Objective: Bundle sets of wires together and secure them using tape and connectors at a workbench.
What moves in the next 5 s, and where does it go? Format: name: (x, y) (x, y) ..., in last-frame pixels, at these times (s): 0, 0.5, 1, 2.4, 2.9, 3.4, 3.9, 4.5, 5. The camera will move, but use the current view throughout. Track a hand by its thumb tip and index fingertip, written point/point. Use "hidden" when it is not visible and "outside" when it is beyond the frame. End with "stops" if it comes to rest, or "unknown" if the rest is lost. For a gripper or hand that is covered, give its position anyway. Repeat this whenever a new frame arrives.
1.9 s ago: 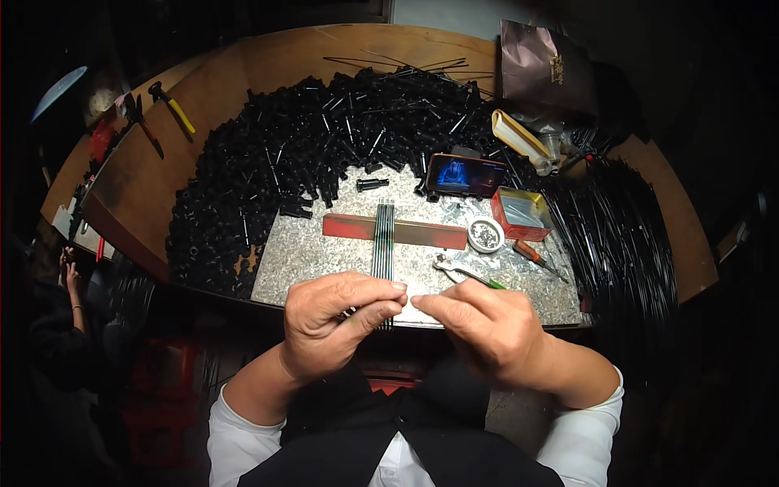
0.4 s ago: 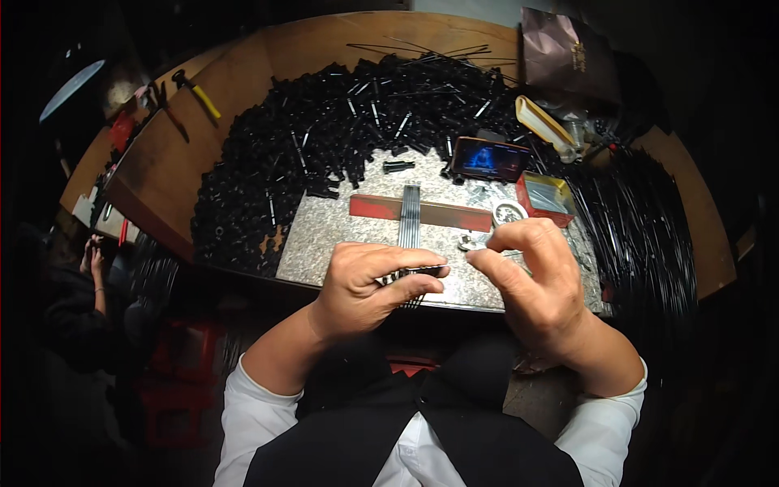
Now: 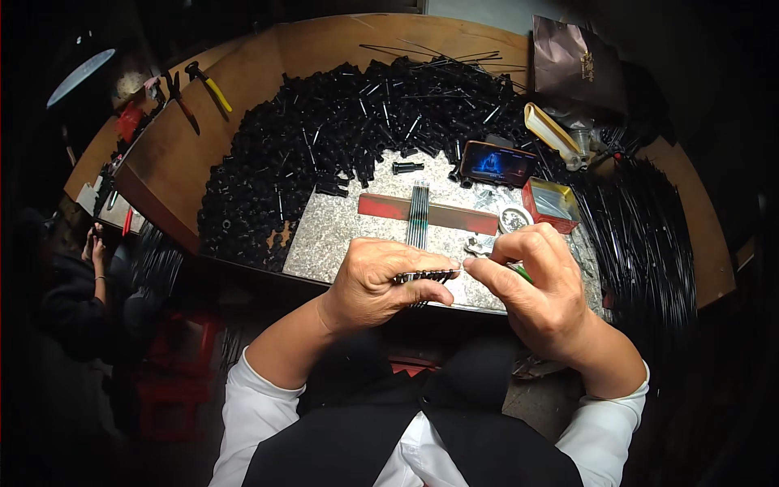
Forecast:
bundle of black metal ribs: (416, 234) (421, 233) (427, 227) (414, 281) (433, 279) (491, 248) (444, 275) (475, 310) (438, 296)
left hand: (449, 303)/(451, 267) (445, 319)/(450, 278) (440, 320)/(440, 295) (365, 228)/(368, 234) (364, 256)/(382, 258) (438, 318)/(444, 313) (460, 262)/(452, 204) (464, 268)/(469, 205) (410, 158)/(408, 153)
right hand: (495, 288)/(480, 258) (478, 300)/(458, 270) (424, 308)/(418, 278) (420, 328)/(407, 321) (466, 262)/(437, 263) (456, 277)/(462, 268) (413, 323)/(417, 311) (432, 294)/(430, 296) (428, 289)/(427, 297)

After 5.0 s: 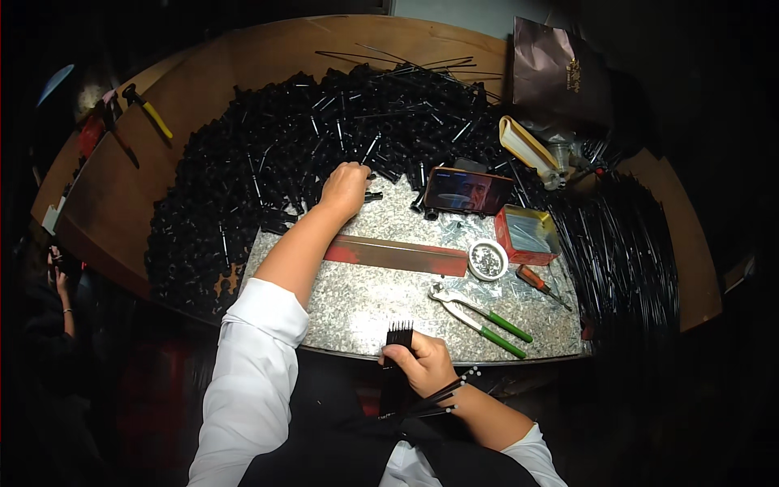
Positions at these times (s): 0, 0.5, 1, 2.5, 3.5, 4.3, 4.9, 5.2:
bundle of black metal ribs: (399, 353) (401, 356) (398, 347) (388, 354) (385, 353) (383, 358) (382, 367) (380, 367)
slim black plastic connector: hidden (370, 186) (358, 265) (363, 306) (369, 312) stops
left hand: (369, 182)/(366, 176) (366, 193)/(376, 175) (360, 273)/(362, 249) (356, 310)/(366, 285) (365, 340)/(374, 314) (368, 335)/(375, 317) (367, 336)/(377, 324) (361, 337)/(380, 332)
right hand: (388, 347)/(387, 354) (391, 344)/(388, 354) (387, 344)/(384, 354) (379, 346)/(373, 351) (375, 349)/(371, 350) (373, 355)/(372, 350) (372, 354)/(387, 360) (370, 354)/(387, 366)

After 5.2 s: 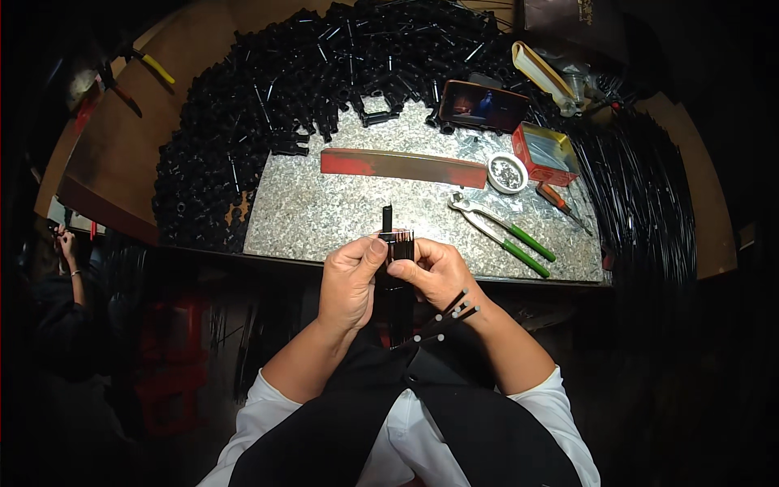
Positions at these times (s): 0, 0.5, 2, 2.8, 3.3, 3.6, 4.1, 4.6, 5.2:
slim black plastic connector: (387, 222) (387, 222) (381, 221) (378, 218) (392, 222) (408, 223) hidden hidden hidden
black flanged plastic sleeve: (379, 117) (379, 117) (379, 117) (378, 121) (426, 168) (425, 190) (409, 192) (405, 204) (411, 200)
left hand: (381, 243)/(399, 239) (376, 238)/(403, 229) (367, 236)/(400, 230) (366, 230)/(398, 216) (377, 235)/(410, 219) (388, 236)/(421, 226) (391, 236)/(425, 247) stops
right hand: (389, 265)/(408, 278) (392, 268)/(402, 278) (392, 263)/(394, 268) (381, 123)/(378, 120) (414, 174)/(413, 161) (424, 201)/(413, 176) (402, 201)/(402, 163) (404, 221)/(392, 183) (404, 210)/(398, 182)

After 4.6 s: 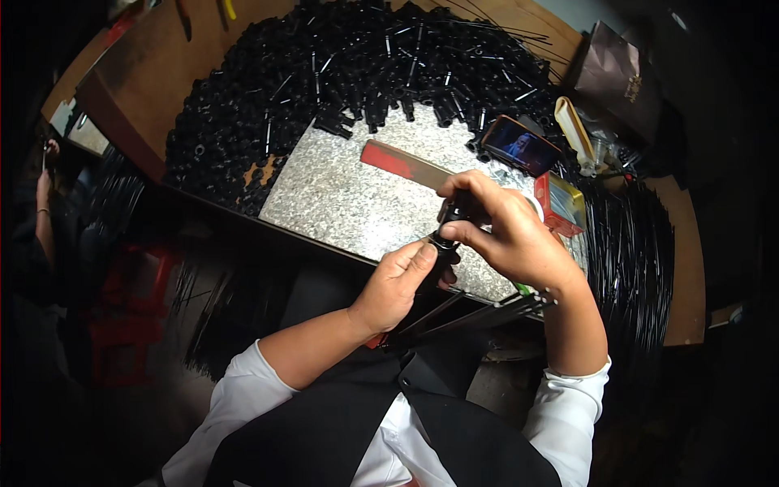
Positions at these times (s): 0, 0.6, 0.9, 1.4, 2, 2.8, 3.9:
bundle of black metal ribs: (426, 292) (427, 292) (426, 293) (427, 293) (424, 289) (413, 287) (403, 285)
black flanged plastic sleeve: (454, 217) (460, 215) (458, 217) (457, 219) (450, 216) (443, 212) (434, 207)
left hand: (430, 245)/(455, 256) (431, 245)/(455, 259) (430, 246)/(454, 257) (435, 249)/(458, 259) (427, 238)/(453, 246) (416, 239)/(441, 237) (398, 230)/(425, 229)
right hand: (450, 232)/(450, 195) (453, 222)/(452, 195) (446, 226)/(448, 195) (451, 222)/(451, 194) (437, 266)/(445, 238) (427, 258)/(444, 230) (406, 257)/(405, 265)

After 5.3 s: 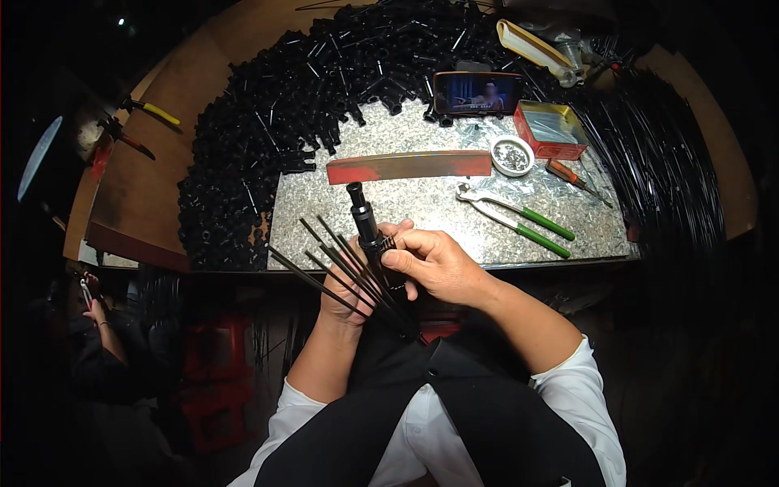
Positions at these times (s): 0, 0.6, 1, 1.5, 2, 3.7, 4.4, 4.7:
bundle of black metal ribs: (383, 286) (378, 276) (373, 275) (376, 277) (371, 276) (297, 245) (298, 257) (296, 235)
black flanged plastic sleeve: (363, 214) (354, 214) (349, 213) (350, 215) (349, 215) (296, 214) (298, 230) (301, 207)
left hand: (362, 246)/(390, 227) (362, 243)/(390, 218) (358, 243)/(381, 217) (348, 248)/(380, 216) (354, 247)/(384, 219) (318, 242)/(307, 232) (314, 263)/(317, 240) (314, 236)/(315, 216)
right hand: (384, 257)/(386, 269) (380, 252)/(391, 266) (378, 254)/(382, 265) (375, 265)/(376, 268) (375, 261)/(382, 267) (328, 267)/(352, 261) (330, 278)/(355, 272) (328, 254)/(353, 254)

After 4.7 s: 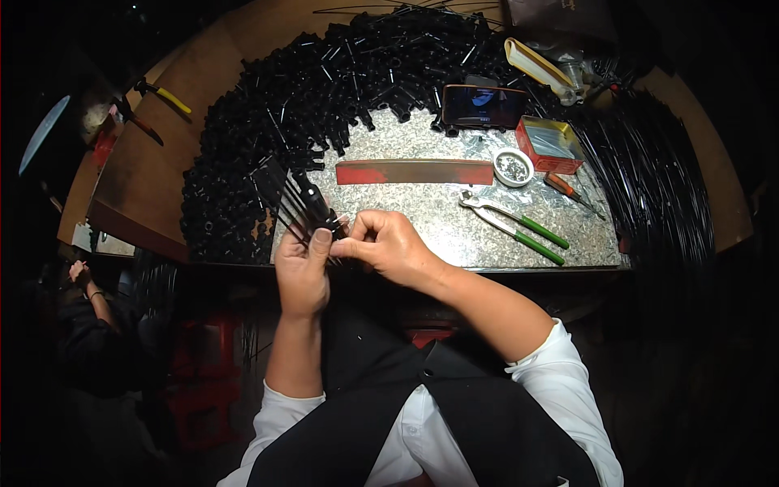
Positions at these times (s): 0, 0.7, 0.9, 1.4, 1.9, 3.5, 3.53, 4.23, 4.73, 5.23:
bundle of black metal ribs: (307, 229) (309, 240) (308, 241) (309, 246) (310, 250) (315, 261) (313, 262) (342, 257) (337, 261) (345, 252)
black flanged plastic sleeve: (314, 201) (303, 215) (301, 219) (301, 225) (306, 235) (312, 249) (310, 250) (348, 251) (342, 256) (350, 248)
green-handled pincers: (512, 225) (512, 225) (512, 225) (512, 225) (512, 225) (450, 232) (446, 231) (427, 297) (430, 313) (435, 279)
left hand: (326, 230)/(326, 211) (337, 242)/(323, 228) (338, 243)/(323, 233) (339, 244)/(324, 239) (339, 250)/(330, 243) (370, 278)/(345, 244) (371, 287)/(346, 242) (392, 312)/(387, 263) (380, 305)/(383, 267) (398, 296)/(385, 261)
right hand: (336, 249)/(359, 251) (345, 256)/(356, 258) (341, 259)/(355, 259) (338, 260)/(348, 258) (342, 268)/(344, 272) (480, 244)/(492, 226) (480, 235)/(491, 215) (469, 330)/(470, 313) (454, 319)/(451, 322) (465, 306)/(461, 277)

